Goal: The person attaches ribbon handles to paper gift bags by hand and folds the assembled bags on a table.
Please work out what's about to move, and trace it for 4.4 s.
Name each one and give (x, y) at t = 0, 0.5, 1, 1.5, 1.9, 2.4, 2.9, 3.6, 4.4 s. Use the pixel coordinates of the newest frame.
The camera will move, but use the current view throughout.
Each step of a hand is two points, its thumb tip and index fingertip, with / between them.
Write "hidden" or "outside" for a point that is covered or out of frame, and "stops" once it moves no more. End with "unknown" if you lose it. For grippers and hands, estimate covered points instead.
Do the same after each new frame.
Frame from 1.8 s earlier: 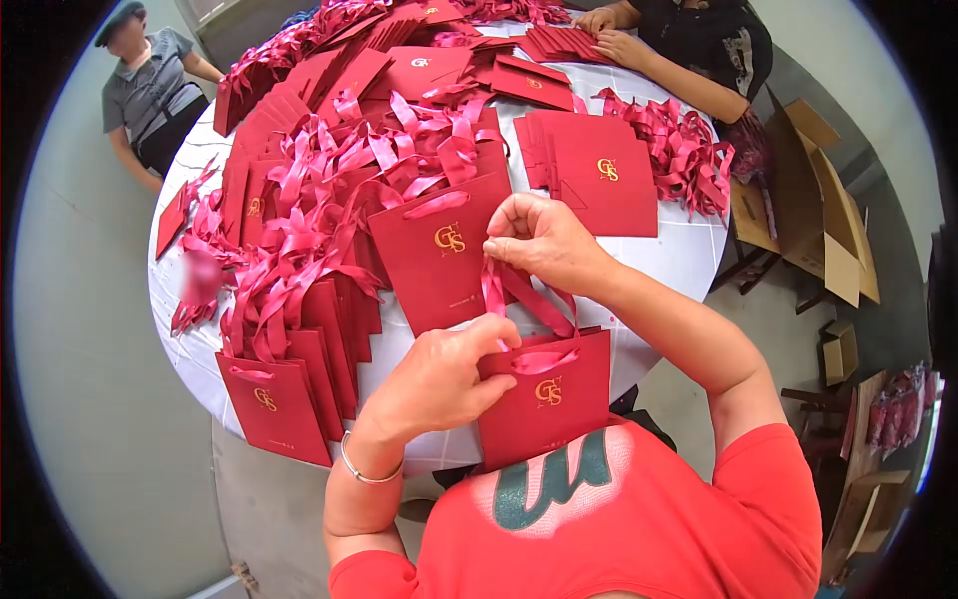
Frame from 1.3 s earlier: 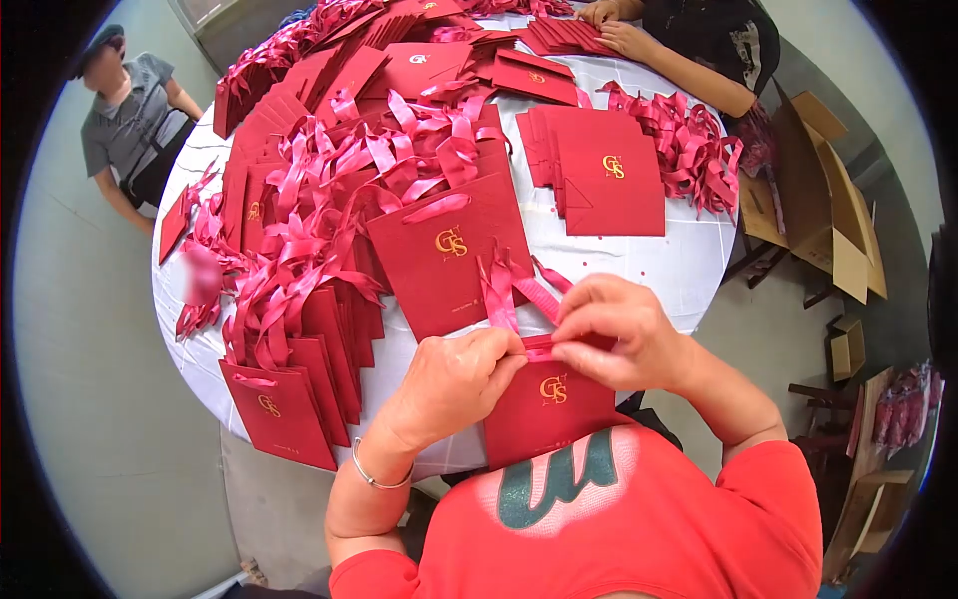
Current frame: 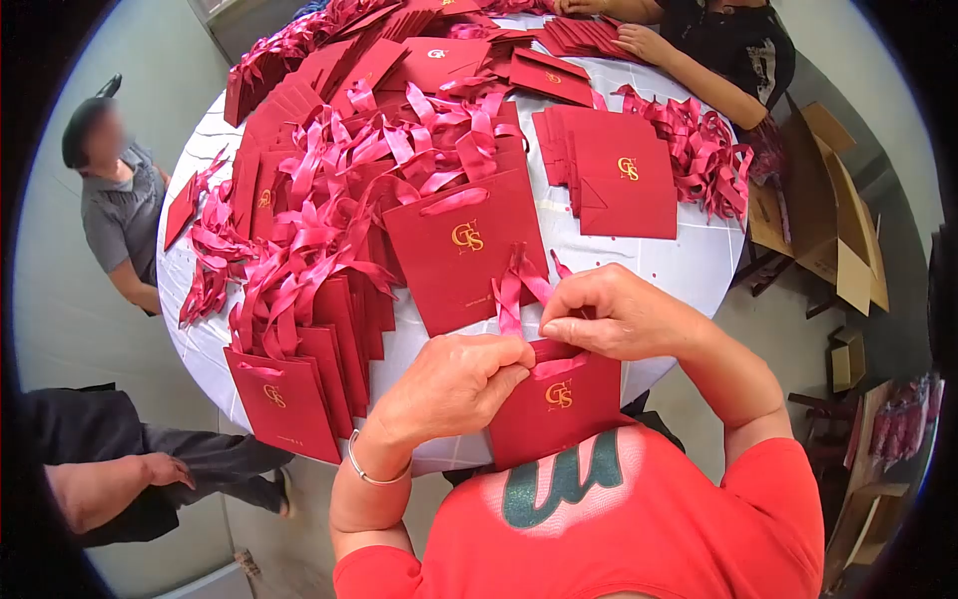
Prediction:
red gift bag with gold logo and pink ribbon handles: (555, 401) (565, 402) (570, 405) (571, 404) (569, 407) (552, 407) (548, 415) (560, 426) (563, 433)
left hand: (522, 371)/(526, 363) (527, 367)/(527, 357) (531, 373)/(539, 370) (529, 371)/(529, 366) (521, 371)/(518, 358) (520, 362)/(515, 346) (521, 373)/(514, 357) (530, 370)/(519, 358) (532, 377)/(523, 366)
right hand: (551, 329)/(549, 325) (516, 354)/(546, 356) (520, 373)/(549, 366) (502, 336)/(524, 346) (511, 321)/(519, 321) (535, 370)/(544, 360) (536, 378)/(538, 377) (531, 350)/(551, 344) (514, 332)/(526, 339)

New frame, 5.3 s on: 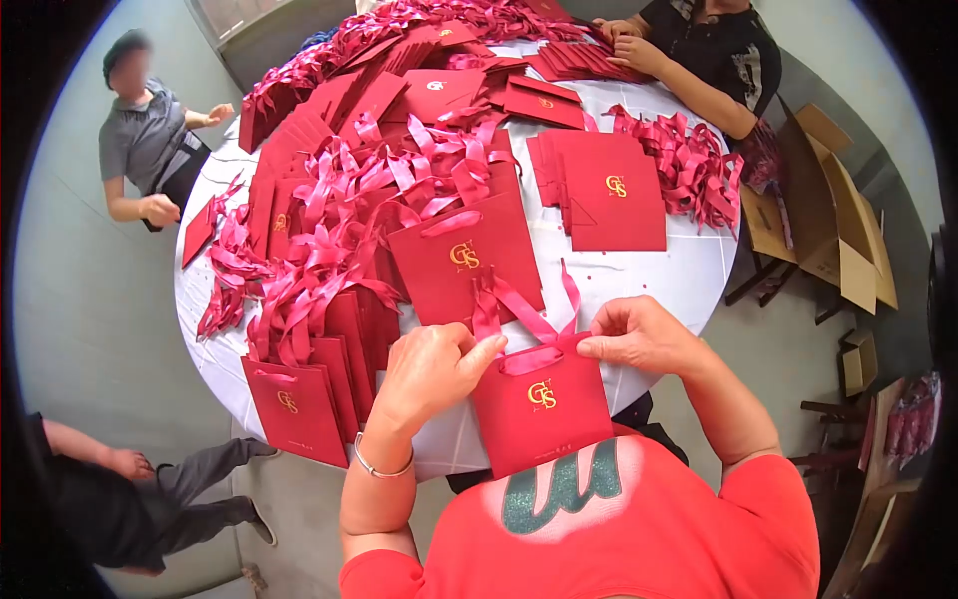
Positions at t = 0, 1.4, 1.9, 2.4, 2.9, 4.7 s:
red gift bag with gold logo and pink ribbon handles: (540, 403) (469, 287) stops
left hand: (498, 343)/(465, 357) (412, 411)/(302, 320) outside/(125, 520) (171, 557)/(122, 431) outside/(115, 478) unknown
right hand: (581, 342)/(593, 348) (527, 202)/(526, 204) (523, 207)/(522, 212) stops

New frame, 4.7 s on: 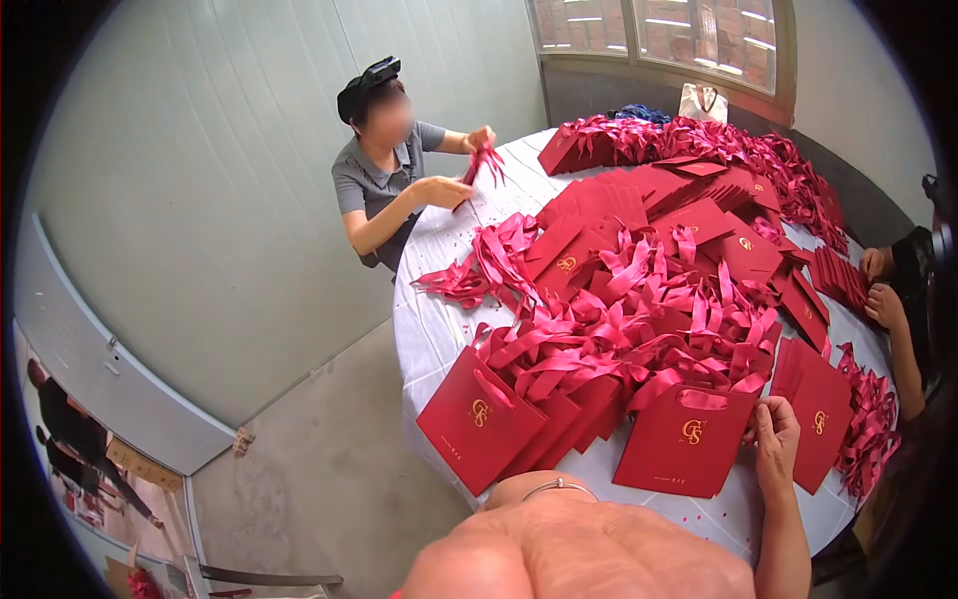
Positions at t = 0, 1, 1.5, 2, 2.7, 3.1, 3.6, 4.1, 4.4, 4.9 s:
flat red gift bag with gold logo and folded base: (819, 424) (819, 424) (819, 416) (819, 427) (780, 512) (780, 524) (766, 541) (695, 560) (683, 558) (694, 548)
pink satin ribbon: hidden hidden hidden hidden hidden hidden hidden (814, 486) (798, 506) (770, 519)
left hand: outside outside/(637, 566) outside/(741, 568) outside (783, 485)/(773, 482) (794, 489)/(789, 477) (790, 499)/(779, 494) (721, 526)/(710, 517) (711, 525)/(701, 517) (716, 511)/(708, 506)

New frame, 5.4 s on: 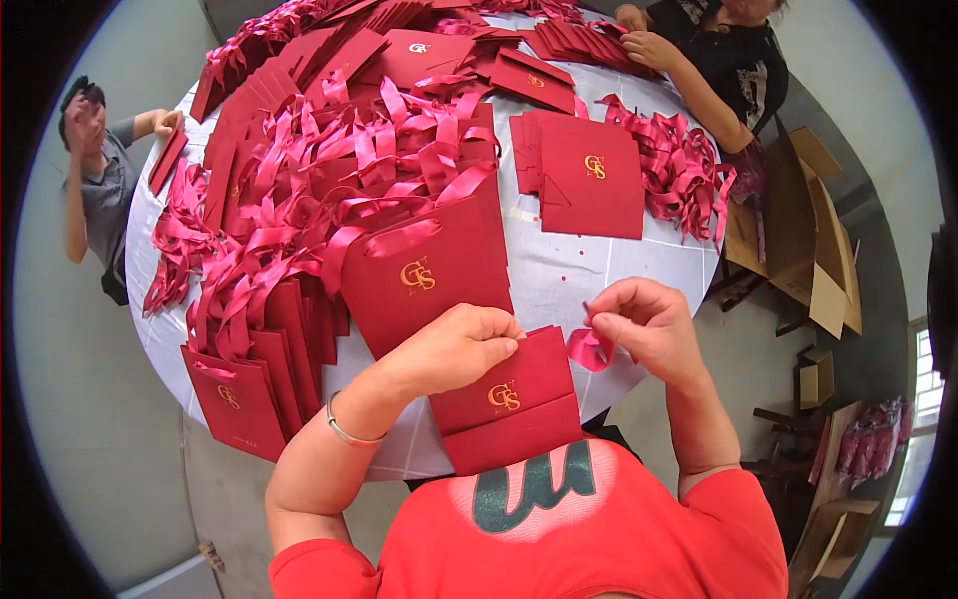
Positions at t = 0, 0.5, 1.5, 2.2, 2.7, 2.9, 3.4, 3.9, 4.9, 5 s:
flat red gift bag with gold logo and folded base: (504, 403) (505, 402) (505, 404) (505, 409) (505, 410) (505, 412) (507, 414) (507, 414) (509, 428) (513, 427)
pink satin ribbon: (590, 347) (625, 356) (647, 359) (651, 368) (656, 372) (657, 373) (647, 371) (585, 388) (571, 404) (569, 401)
left hand: (514, 343)/(517, 350) (521, 346)/(526, 357) (515, 348)/(517, 351) (521, 352)/(527, 364) (519, 354)/(529, 360) (520, 356)/(534, 360) (521, 359)/(527, 358) (528, 363)/(529, 353) (543, 388)/(538, 366) (540, 387)/(533, 363)
right hand: (598, 317)/(595, 309) (559, 360)/(562, 351) (541, 355)/(549, 349) (554, 373)/(554, 362) (558, 374)/(561, 367) (562, 372)/(565, 366) (546, 376)/(551, 372) (551, 357)/(556, 353) (533, 371)/(527, 352) (536, 358)/(531, 335)

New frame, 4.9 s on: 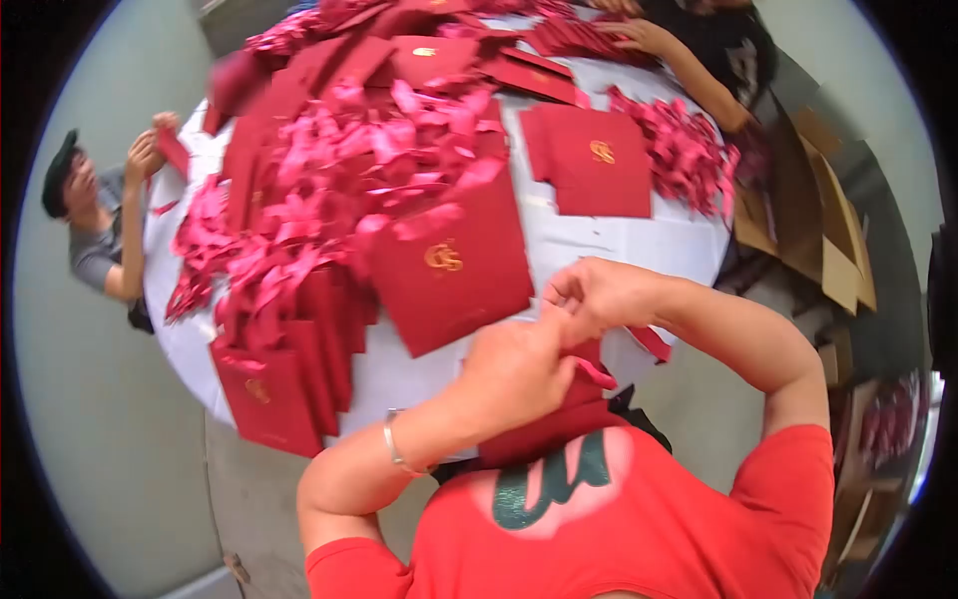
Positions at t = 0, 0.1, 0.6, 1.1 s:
pink satin ribbon: (597, 373) (596, 371) (591, 362) (588, 350)
right hand: (559, 344)/(551, 326) (561, 332)/(555, 311) (560, 270)/(569, 258) (609, 365)/(614, 351)

